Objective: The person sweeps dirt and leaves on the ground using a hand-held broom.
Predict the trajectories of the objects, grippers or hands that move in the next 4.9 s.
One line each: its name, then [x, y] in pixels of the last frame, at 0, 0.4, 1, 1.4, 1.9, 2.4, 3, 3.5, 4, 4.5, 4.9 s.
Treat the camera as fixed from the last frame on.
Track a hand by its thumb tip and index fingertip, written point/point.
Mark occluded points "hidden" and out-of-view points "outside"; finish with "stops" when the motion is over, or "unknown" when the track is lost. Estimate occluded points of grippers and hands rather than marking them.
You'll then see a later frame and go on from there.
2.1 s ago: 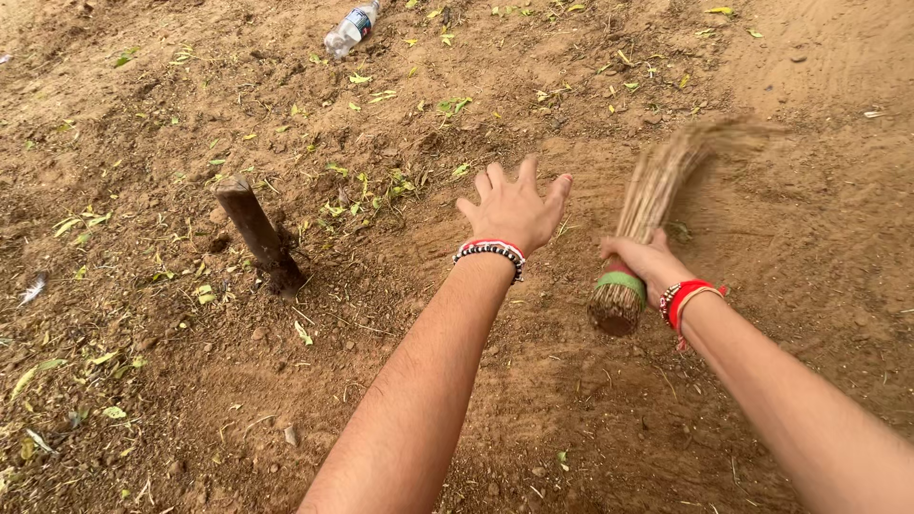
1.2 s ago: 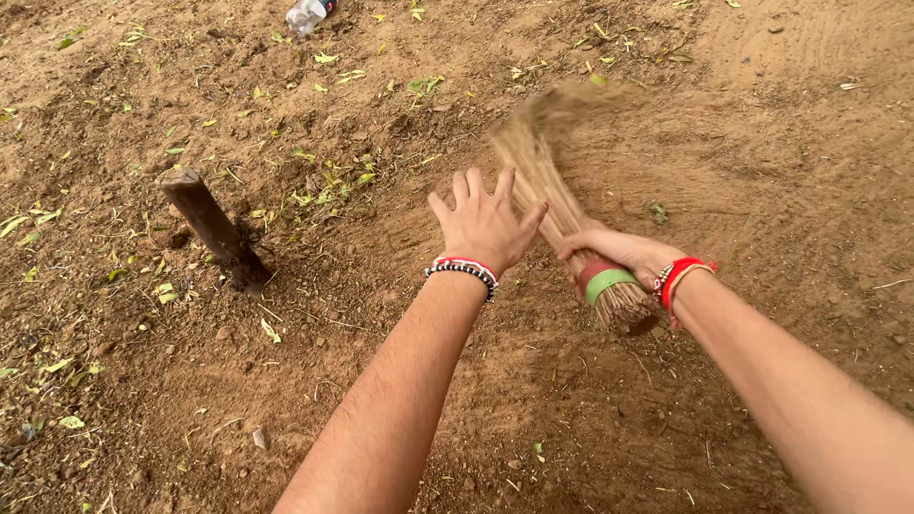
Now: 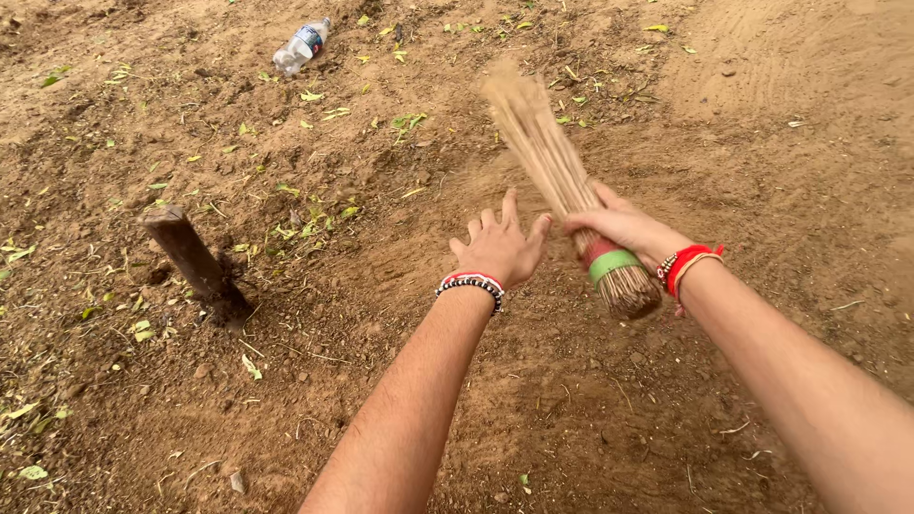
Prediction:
straw hand broom with green band: [568, 196] [723, 193] [650, 156] [484, 229] [621, 184] [339, 277] [246, 247] [307, 301] [142, 366] [159, 345] [145, 372]
left hand: [546, 220]/[507, 190] [555, 222]/[520, 192] [508, 212]/[470, 186] [483, 233]/[444, 204] [454, 245]/[413, 217] [339, 231]/[288, 224] [101, 214]/[100, 249] [34, 251]/[8, 278] [3, 383]/outside [50, 363]/[70, 390] [72, 364]/[52, 398]
right hand: [565, 232]/[564, 194] [676, 205]/[693, 201] [617, 180]/[657, 156] [484, 256]/[484, 232] [594, 207]/[630, 188] [352, 304]/[346, 267] [259, 251]/[267, 262] [309, 347]/[325, 318] [107, 402]/[138, 387] [168, 398]/[179, 321] [173, 424]/[166, 341]

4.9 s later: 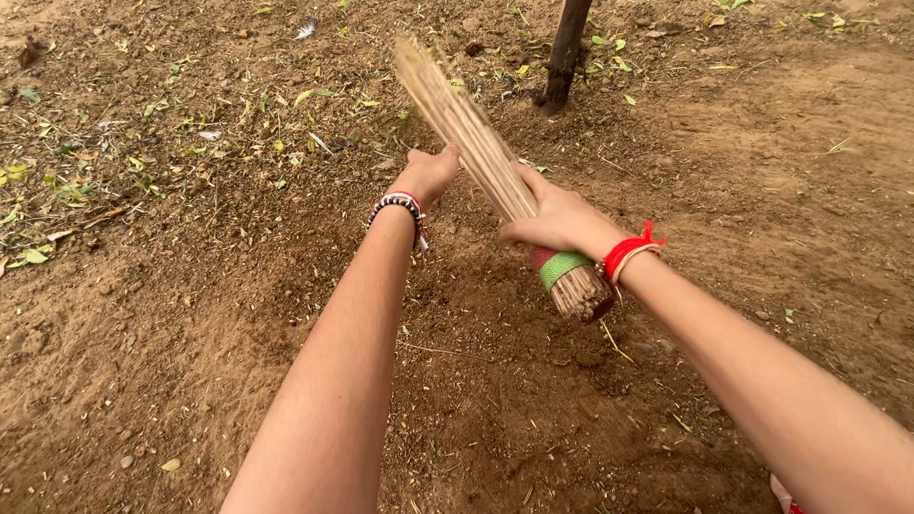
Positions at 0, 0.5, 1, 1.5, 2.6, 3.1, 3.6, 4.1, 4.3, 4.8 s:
straw hand broom with green band: [503, 183] [474, 234] [597, 228] [457, 208] [388, 274] [445, 243] [446, 230] [516, 199] [497, 267] [463, 274]
left hand: [456, 144]/[420, 161] [457, 163]/[421, 167] [466, 158]/[431, 172] [408, 111]/[339, 113] [397, 184]/[370, 200] [381, 171]/[359, 192] [356, 148]/[303, 165] [346, 144]/[292, 157] [356, 142]/[306, 147] [348, 141]/[291, 150]
right hand: [504, 239]/[522, 166] [469, 279]/[496, 210] [534, 268]/[608, 240] [440, 267]/[486, 199] [354, 335]/[403, 280] [433, 279]/[455, 233] [537, 269]/[482, 209] [575, 240]/[542, 186] [588, 270]/[537, 236] [544, 285]/[498, 248]

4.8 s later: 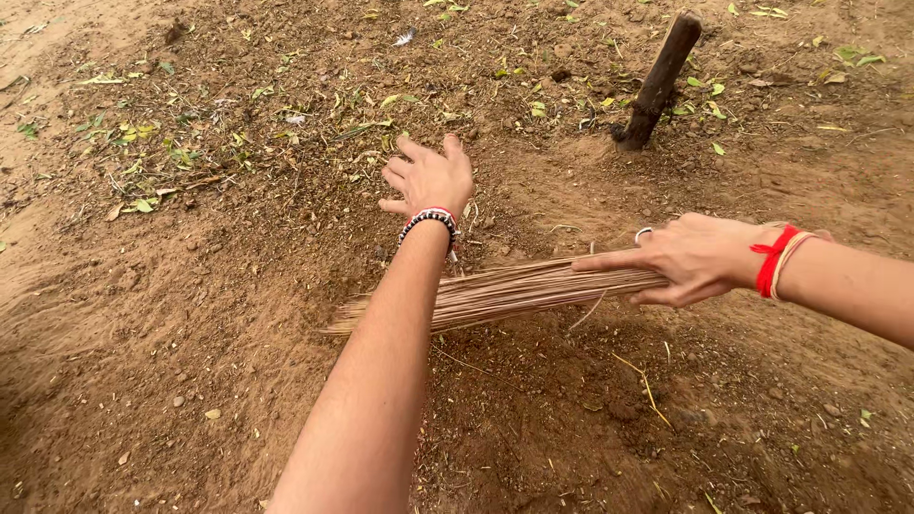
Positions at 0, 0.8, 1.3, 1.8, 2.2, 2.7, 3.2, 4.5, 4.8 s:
straw hand broom with green band: [543, 286] [555, 206] [591, 253] [582, 295] [630, 244] [782, 83] outside outside outside
left hand: [451, 140]/[394, 141] [430, 132]/[377, 145] [461, 128]/[410, 139] [515, 138]/[467, 149] [542, 142]/[491, 155] [649, 124]/[580, 127] [730, 185]/[668, 142] outside/[871, 265] outside
right hand: [630, 309]/[583, 264] [594, 245]/[580, 191] [681, 288]/[642, 236] [678, 323]/[634, 269] [689, 307]/[669, 238] [787, 156]/[838, 68] [850, 226]/[870, 226] outside outside

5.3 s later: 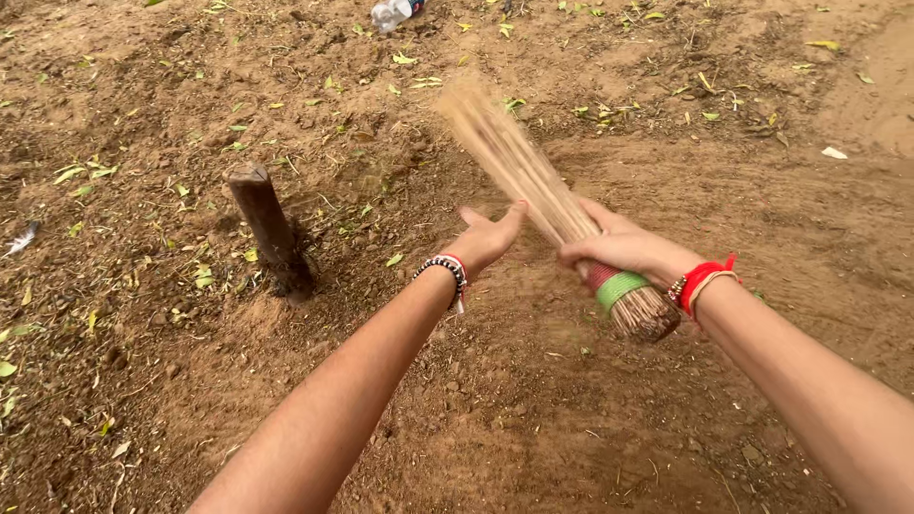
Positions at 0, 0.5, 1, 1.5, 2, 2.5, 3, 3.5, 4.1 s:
straw hand broom with green band: [554, 210] [590, 218] [728, 206] [726, 207] [563, 264] [629, 294] [826, 127] [564, 192] [524, 200]
left hand: [520, 209]/[469, 213] [558, 201]/[505, 206] [601, 198]/[554, 199] [624, 222]/[581, 215] [642, 198]/[585, 183] [646, 167]/[595, 150] [685, 104]/[627, 87] [614, 131]/[563, 115] [540, 173]/[501, 128]
right hand: [563, 260]/[566, 196] [584, 248]/[585, 221] [678, 222]/[724, 208] [703, 244]/[731, 191] [596, 324]/[613, 258] [645, 349]/[647, 263] [822, 196]/[852, 98] [580, 240]/[585, 198] [545, 237]/[539, 188]

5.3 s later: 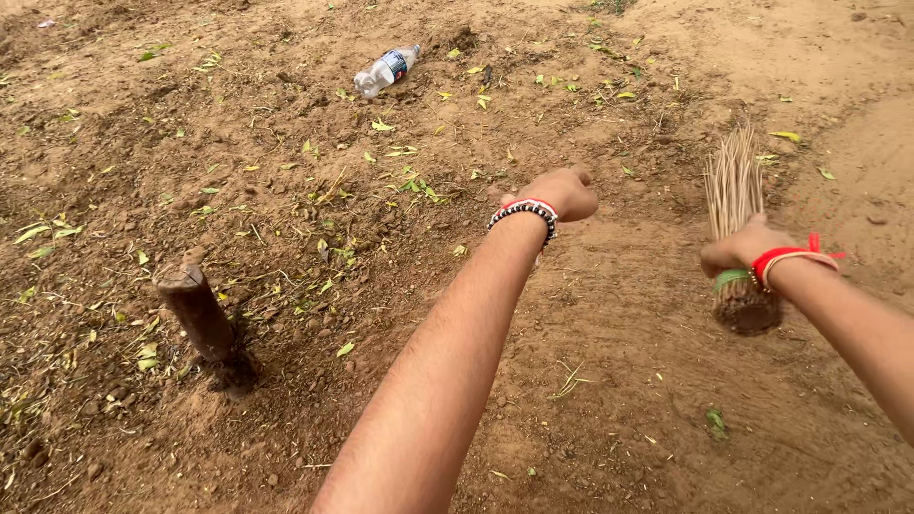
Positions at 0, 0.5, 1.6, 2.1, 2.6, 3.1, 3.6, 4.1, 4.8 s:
straw hand broom with green band: [738, 226] [612, 194] [756, 254] [700, 192] [624, 233] [746, 222] [709, 211] [598, 186] [603, 216]
left hand: [584, 200]/[587, 182] [617, 202]/[574, 211] [630, 223]/[579, 208] [651, 223]/[621, 217] [643, 240]/[630, 251] [620, 235]/[612, 246] [594, 166]/[578, 182] [594, 185]/[571, 185] [636, 165]/[592, 158]
right hand: [707, 272]/[754, 218] [614, 256]/[640, 183] [725, 280]/[761, 229] [696, 246]/[730, 182] [657, 287]/[644, 227] [717, 259]/[754, 212] [700, 263]/[722, 201] [617, 241]/[617, 171] [608, 261]/[614, 221]

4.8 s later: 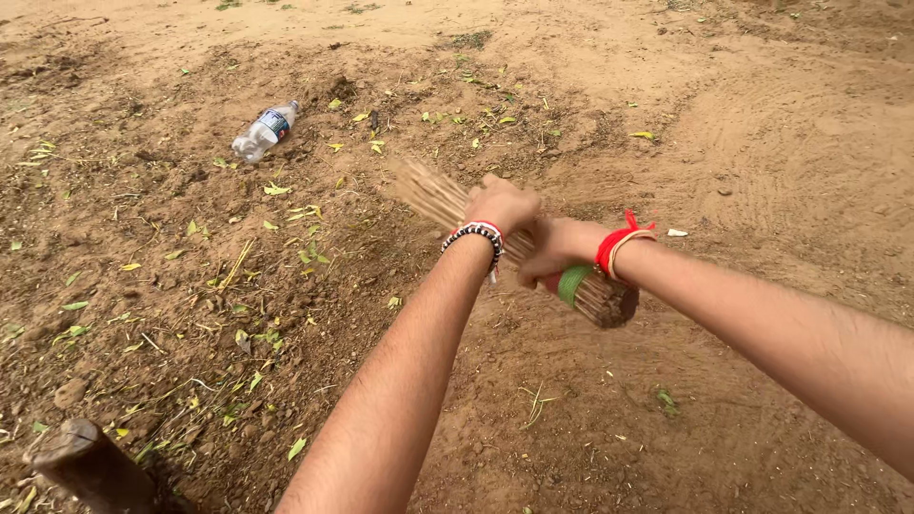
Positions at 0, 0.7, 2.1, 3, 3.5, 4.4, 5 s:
straw hand broom with green band: [514, 246] [467, 266] [544, 213] [553, 207] [608, 147] [655, 171] [581, 166]
left hand: [534, 193]/[493, 190] [444, 192]/[434, 201] [527, 206]/[485, 199] [555, 182]/[521, 184] [535, 146]/[513, 159] [528, 161]/[505, 170] [527, 167]/[508, 178]
right hand: [528, 290]/[525, 248] [507, 299]/[472, 242] [534, 262]/[548, 233] [546, 245]/[557, 220] [602, 177]/[625, 128] [651, 205]/[675, 158] [608, 201]/[594, 151]

